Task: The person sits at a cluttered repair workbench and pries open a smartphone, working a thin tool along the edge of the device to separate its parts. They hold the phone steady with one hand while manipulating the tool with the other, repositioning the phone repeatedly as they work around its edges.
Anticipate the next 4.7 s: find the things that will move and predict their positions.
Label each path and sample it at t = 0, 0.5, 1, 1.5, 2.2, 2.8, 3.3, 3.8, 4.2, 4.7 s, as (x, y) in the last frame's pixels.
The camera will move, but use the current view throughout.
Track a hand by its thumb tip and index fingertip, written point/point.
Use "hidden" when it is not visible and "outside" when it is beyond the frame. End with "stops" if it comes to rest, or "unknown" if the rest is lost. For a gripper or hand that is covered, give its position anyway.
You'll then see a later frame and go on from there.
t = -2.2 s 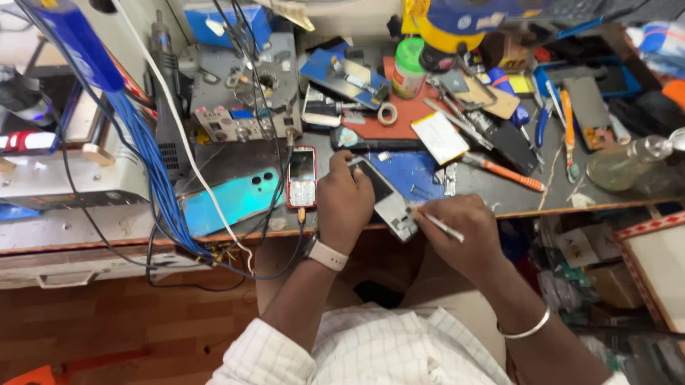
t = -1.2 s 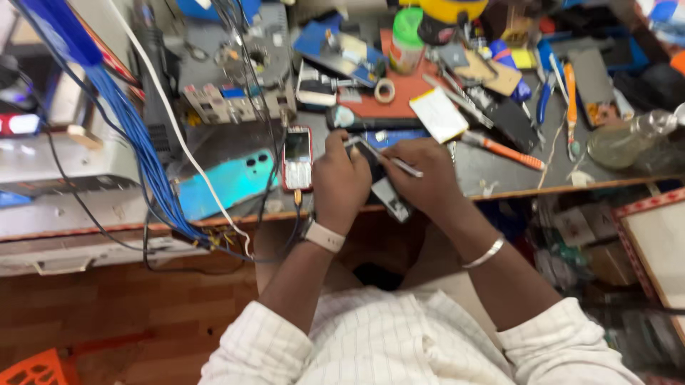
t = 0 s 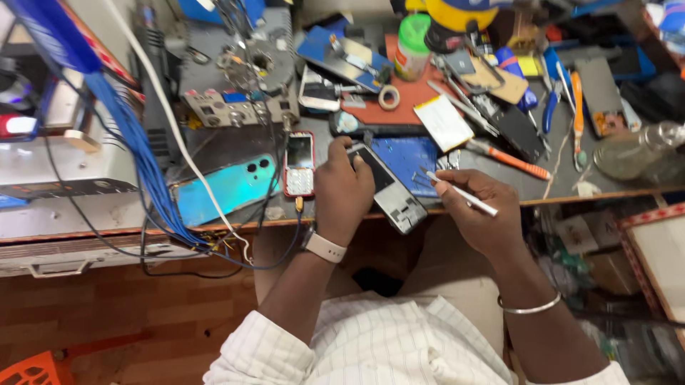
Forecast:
thin silver scraping tool: (463, 194) (454, 222) (448, 222) (444, 220) (428, 204) (422, 200) (405, 186) (409, 188) (432, 213) (436, 219)
right hand: (441, 189)/(440, 180) (433, 216)/(437, 209) (430, 213)/(431, 204) (424, 208)/(423, 200) (416, 198)/(409, 187) (407, 195)/(407, 184) (396, 182)/(393, 171) (401, 188)/(395, 177) (419, 208)/(416, 197) (423, 211)/(419, 203)

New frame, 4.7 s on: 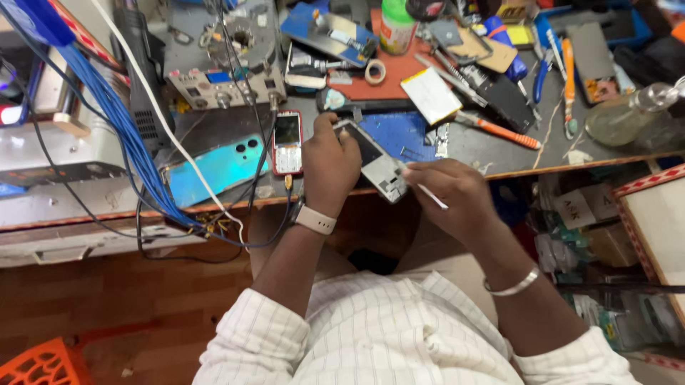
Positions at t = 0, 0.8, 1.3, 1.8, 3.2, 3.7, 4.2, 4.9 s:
thin silver scraping tool: (427, 191) (442, 198) (434, 180) (430, 180) (451, 208) (448, 210) (450, 211) (440, 202)
right hand: (414, 185)/(409, 176) (426, 192)/(427, 185) (420, 179)/(421, 172) (419, 173)/(420, 163) (432, 200)/(433, 189) (431, 200)/(430, 189) (435, 202)/(432, 190) (421, 191)/(416, 180)

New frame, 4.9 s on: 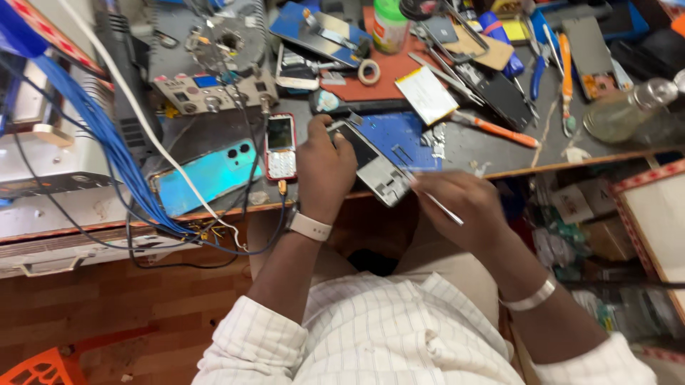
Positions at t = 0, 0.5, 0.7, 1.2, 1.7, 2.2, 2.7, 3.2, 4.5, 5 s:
thin silver scraping tool: (438, 202) (436, 195) (452, 204) (440, 195) (610, 164) outside (619, 159) (450, 214) (433, 200) (442, 198)
right hand: (418, 191)/(413, 181) (420, 188)/(419, 178) (427, 190)/(435, 186) (414, 182)/(424, 181) (589, 149)/(594, 149) (671, 115)/(678, 113) (578, 144)/(584, 140) (428, 198)/(429, 187) (412, 183)/(411, 176) (417, 187)/(416, 177)

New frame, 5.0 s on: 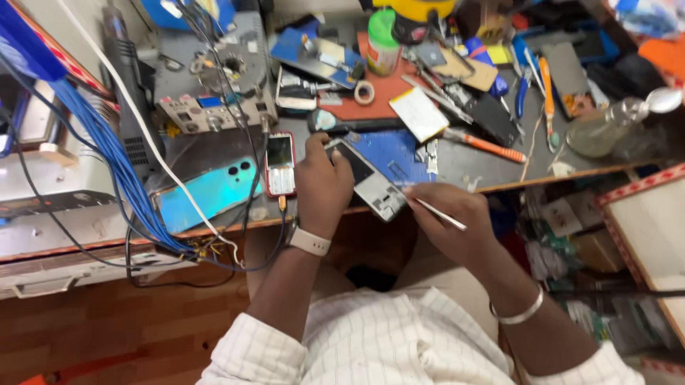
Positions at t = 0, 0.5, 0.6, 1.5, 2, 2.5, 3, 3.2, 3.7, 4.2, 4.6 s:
thin silver scraping tool: (437, 212) (445, 224) (446, 225) (427, 209) (441, 213) (441, 203) (418, 186) (445, 206) (435, 193) (402, 169) (399, 161)
right hand: (413, 202)/(411, 192) (424, 213)/(427, 206) (424, 214)/(427, 205) (413, 207)/(416, 198) (413, 202)/(418, 196) (410, 195)/(417, 193) (396, 184)/(401, 182) (412, 192)/(419, 191) (405, 188)/(416, 191) (381, 166)/(388, 163) (374, 159)/(382, 157)

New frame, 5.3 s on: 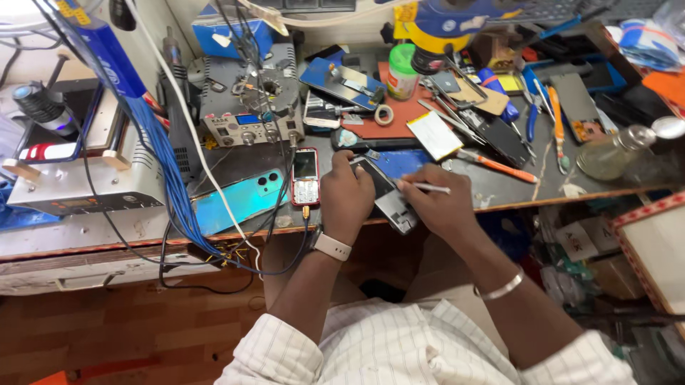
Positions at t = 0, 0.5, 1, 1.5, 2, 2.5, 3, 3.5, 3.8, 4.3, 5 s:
thin silver scraping tool: (425, 186) (446, 206) (531, 190) (534, 146) stops
orange and white toothbrush: (558, 123) (558, 123) (558, 123) (558, 123) (556, 111) (475, 234) (417, 196) (410, 189) (456, 241) (460, 247) (417, 204)
right hand: (400, 180)/(405, 178) (418, 197)/(426, 199) (508, 187)/(509, 187) (514, 170)/(530, 159) (541, 123)/(565, 102) (470, 248)/(473, 239) (422, 216)/(424, 210) (411, 203)/(410, 195) (456, 254)/(454, 244) (464, 260)/(460, 250) (424, 223)/(422, 215)

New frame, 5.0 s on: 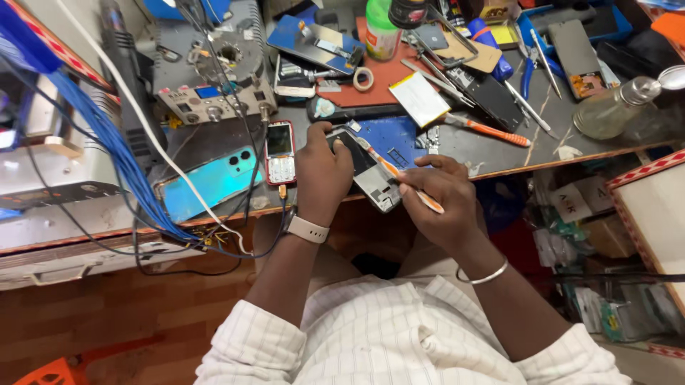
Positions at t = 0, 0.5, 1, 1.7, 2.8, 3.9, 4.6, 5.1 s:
opened smartphone frame, silver and black: (366, 171) (364, 171) (364, 173) (361, 184) (361, 183) (358, 188) (340, 225) (279, 268)
orange and white toothbrush: (399, 175) (441, 242) (433, 216) (396, 169) (416, 162) (538, 132) (559, 70) (559, 70)
left hand: (339, 142)/(329, 125) (338, 140)/(326, 123) (339, 140)/(329, 120) (338, 147)/(338, 130) (338, 146)/(340, 127) (339, 151)/(343, 131) (363, 201)/(393, 193) (447, 253)/(461, 242)
right hand: (411, 194)/(409, 186) (444, 248)/(444, 237) (437, 222)/(435, 210) (401, 179)/(400, 167) (415, 174)/(413, 164) (522, 132)/(532, 123) (381, 225)/(353, 208) (311, 253)/(297, 248)

